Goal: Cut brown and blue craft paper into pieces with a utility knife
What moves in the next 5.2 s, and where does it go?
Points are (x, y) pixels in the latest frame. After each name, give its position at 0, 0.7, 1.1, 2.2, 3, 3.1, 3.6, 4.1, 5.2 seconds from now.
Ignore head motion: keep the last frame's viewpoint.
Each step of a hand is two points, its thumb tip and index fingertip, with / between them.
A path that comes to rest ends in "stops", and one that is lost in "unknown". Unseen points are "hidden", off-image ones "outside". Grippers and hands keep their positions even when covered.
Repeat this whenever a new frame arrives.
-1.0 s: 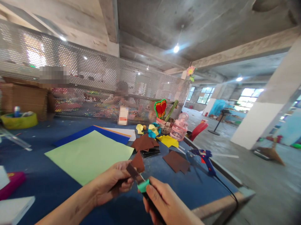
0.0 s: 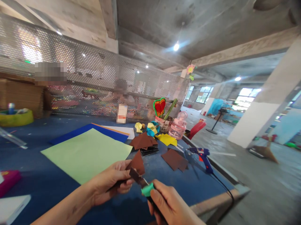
black and green utility knife: (151, 199) (147, 200) (151, 202) (152, 203) (171, 182) (171, 168) (179, 179) stops
folded brown paper piece: (135, 166) (135, 165) (136, 167) (137, 167) (136, 167) (135, 165) (133, 164) (126, 154) (143, 140)
left hand: (140, 172)/(136, 173) (140, 176)/(135, 172) (140, 175)/(136, 175) (142, 177)/(138, 175) (141, 171)/(140, 172) (140, 166)/(137, 170) (137, 164)/(137, 163) (128, 148)/(131, 148) (126, 149)/(125, 149)
right hand: (148, 187)/(151, 208) (145, 187)/(145, 206) (148, 190)/(148, 210) (149, 190)/(151, 213) (169, 171)/(166, 185) (169, 168)/(167, 168) (146, 175)/(147, 173) (135, 163)/(132, 166) (151, 137)/(151, 140)

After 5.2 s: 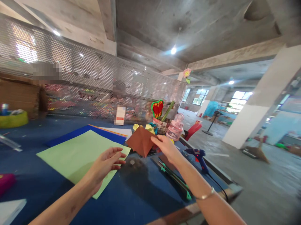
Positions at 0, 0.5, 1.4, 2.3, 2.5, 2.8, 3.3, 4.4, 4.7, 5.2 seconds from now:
folded brown paper piece: (142, 141) (137, 149) (138, 144) (142, 140) stops
light green paper sheet: (84, 156) (84, 156) (84, 156) (84, 156) (89, 148) (91, 141) (80, 143) (64, 146) (75, 134) (4, 136)
left hand: (125, 151)/(123, 151) (123, 154)/(123, 152) (125, 154)/(124, 153) (121, 166)/(122, 164) (109, 193)/(110, 158) (86, 158)/(90, 151) (89, 163)/(84, 158) (86, 163)/(94, 153) (89, 171)/(108, 158) (92, 176)/(108, 166)
right hand: (148, 138)/(149, 141) (145, 147)/(143, 139) (140, 148)/(138, 139) (119, 146)/(121, 142) (116, 140)/(118, 139) (118, 133)/(119, 133) (117, 144)/(118, 144) (100, 144)/(100, 146) (104, 138)/(105, 139) (63, 140)/(66, 140)

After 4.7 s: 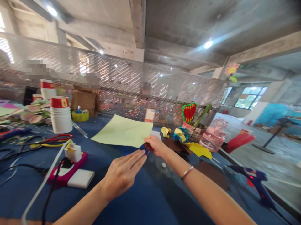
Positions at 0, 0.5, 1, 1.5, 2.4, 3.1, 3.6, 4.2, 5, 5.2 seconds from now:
light green paper sheet: (123, 132) (88, 128) (91, 138) stops
royal blue paper sheet: (127, 149) (127, 149) (133, 134) (130, 135) (132, 138) (135, 142) (134, 140) (136, 140) (145, 120) (151, 112)
left hand: (132, 164)/(146, 157) (135, 170)/(147, 164) (137, 165)/(145, 163) (135, 165)/(144, 165) (133, 147)/(135, 150) (130, 146)/(131, 147) (131, 147)/(133, 149) (131, 147)/(132, 148) (139, 160)/(139, 156) (140, 160)/(139, 156)
right hand: (139, 138)/(139, 139) (111, 135)/(112, 135) (120, 146)/(122, 141) (132, 145)/(132, 142) (129, 149)/(129, 149) (131, 152)/(131, 151) (131, 154)/(131, 152) (136, 143)/(137, 142) (156, 117)/(158, 115) (161, 109)/(163, 107)

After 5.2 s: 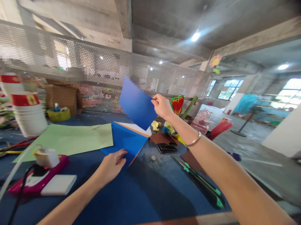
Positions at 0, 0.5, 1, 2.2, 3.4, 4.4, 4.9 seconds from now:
royal blue paper sheet: (137, 105) (125, 136) (126, 136) (128, 136) (133, 136) stops
lighter blue paper sheet: (126, 141) (126, 141) (126, 141) (131, 161) (111, 118) (105, 134) (106, 133)
left hand: (129, 156)/(128, 152) (112, 143)/(110, 140) (108, 140)/(107, 139) (134, 162)/(134, 156) (135, 165)/(133, 162) (113, 140)/(115, 139) (114, 140)/(115, 140)
right hand: (149, 102)/(150, 100) (127, 155)/(125, 146) (125, 157)/(125, 152) (93, 147)/(95, 140) (103, 138)/(94, 131) (115, 150)/(116, 142) (116, 149)/(115, 143)

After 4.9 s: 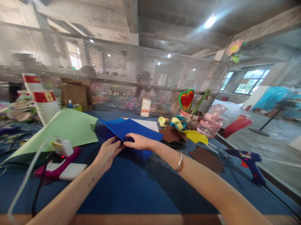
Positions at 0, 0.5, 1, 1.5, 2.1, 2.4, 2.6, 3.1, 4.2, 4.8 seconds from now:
royal blue paper sheet: (138, 131) (138, 131) (138, 131) (136, 129) (138, 129) (143, 130) (148, 130) hidden (131, 95) (127, 121)
lighter blue paper sheet: (114, 128) (114, 127) (113, 129) (113, 129) (121, 134) (120, 129) (126, 125) hidden (116, 103) (122, 131)
right hand: (123, 144)/(123, 138) (123, 144)/(122, 139) (124, 143)/(124, 136) (122, 143)/(124, 140) (126, 143)/(128, 140) (128, 142)/(129, 138) (130, 138)/(131, 134) unknown

